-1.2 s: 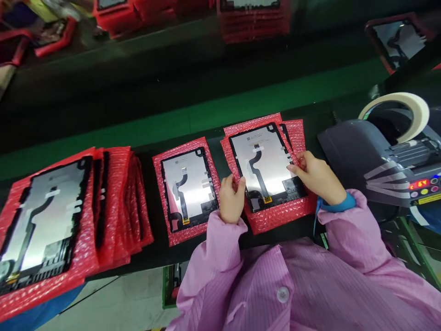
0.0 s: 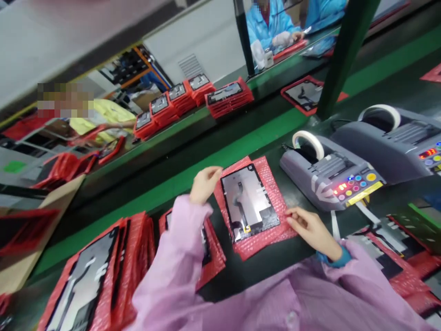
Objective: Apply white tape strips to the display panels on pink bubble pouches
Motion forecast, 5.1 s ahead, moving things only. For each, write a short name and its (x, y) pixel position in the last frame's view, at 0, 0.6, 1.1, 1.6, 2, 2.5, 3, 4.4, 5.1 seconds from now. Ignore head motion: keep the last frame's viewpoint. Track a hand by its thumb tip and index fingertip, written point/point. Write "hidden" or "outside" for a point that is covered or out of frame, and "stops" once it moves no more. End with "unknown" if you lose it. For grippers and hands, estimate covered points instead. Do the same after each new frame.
display panel on pink bubble pouch: (307, 94) (300, 96) (296, 97) (270, 149) (243, 204) (243, 200) stops
white tape strip: hidden hidden hidden (350, 227) (369, 211) (232, 214) (230, 210) hidden hidden
white tape strip: hidden hidden hidden hidden hidden hidden hidden outside (232, 191)
right hand: (287, 218)/(285, 217) (292, 223)/(285, 225) (294, 217)/(287, 217) (351, 240)/(349, 240) (385, 222)/(381, 224) (222, 209)/(229, 202) (225, 205)/(227, 201) outside (233, 186)/(236, 190)

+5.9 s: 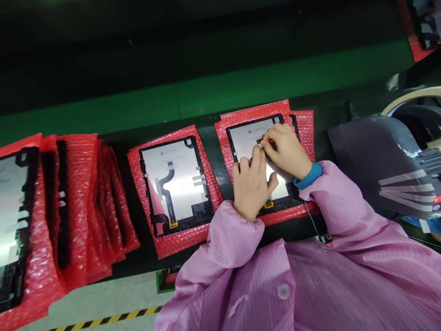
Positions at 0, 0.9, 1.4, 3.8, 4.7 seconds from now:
display panel on pink bubble pouch: (263, 161) (267, 165) (224, 166) (184, 190) (184, 190)
white tape strip: (260, 147) (259, 143) (215, 137) (176, 169) (176, 169)
white tape strip: hidden hidden hidden outside (256, 171)
left hand: (275, 172)/(263, 148) (236, 170)/(228, 162) (202, 192)/(187, 178) (257, 202)/(238, 185) (262, 192)/(259, 176)
right hand: (263, 141)/(264, 147) (305, 171)/(307, 170) (315, 197)/(312, 188) outside unknown

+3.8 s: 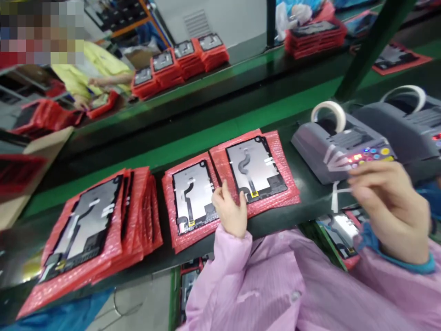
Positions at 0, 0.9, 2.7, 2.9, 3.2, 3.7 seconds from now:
white tape strip: (342, 190) (240, 172) hidden hidden hidden hidden
white tape strip: hidden hidden outside (378, 138) (246, 151) (246, 155)
left hand: (241, 191)/(226, 180) (245, 185)/(243, 176) (254, 173)/(245, 163) (254, 171)/(247, 159) stops

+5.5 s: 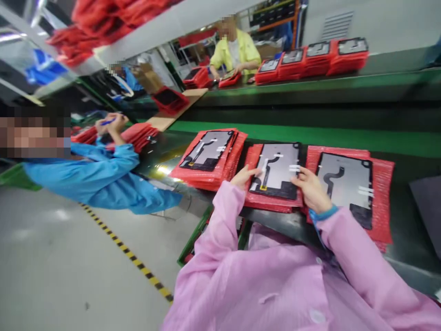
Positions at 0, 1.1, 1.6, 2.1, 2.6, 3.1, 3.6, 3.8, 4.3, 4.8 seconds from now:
display panel on pink bubble pouch: (277, 170) (265, 171) stops
display panel on pink bubble pouch: hidden hidden outside (413, 131) (340, 185) stops
white tape strip: hidden hidden hidden outside outside (322, 180) (319, 180) (319, 180) hidden hidden

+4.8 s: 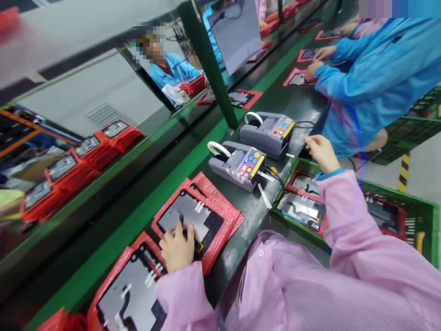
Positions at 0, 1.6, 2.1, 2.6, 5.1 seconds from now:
display panel on pink bubble pouch: (238, 97) (238, 97) (218, 91) (193, 82) (422, 124)
left hand: (190, 226)/(179, 222) (194, 129)/(193, 138) unknown
right hand: (306, 140)/(305, 142) (316, 170)/(318, 175) (353, 181)/(356, 191) (395, 126)/(398, 133) (308, 143)/(300, 142)

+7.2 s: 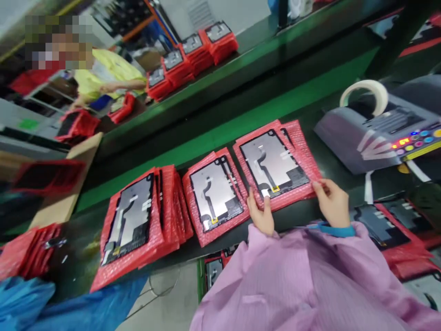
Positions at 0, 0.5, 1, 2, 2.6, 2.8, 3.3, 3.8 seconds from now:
display panel on pink bubble pouch: (274, 165) (277, 178) (213, 180) (215, 194) stops
white tape strip: hidden hidden hidden (430, 172) (265, 163) (264, 165) (263, 165) hidden
left hand: (264, 195)/(249, 186) (261, 198)/(262, 193) (206, 218)/(198, 207) (280, 183)/(276, 174) (273, 180)/(275, 175) stops
right hand: (312, 181)/(312, 180) (311, 201)/(322, 199) (244, 211)/(259, 207) outside (259, 160)/(263, 155) (261, 160)/(264, 158) (260, 161)/(262, 159) (258, 135)/(262, 131)

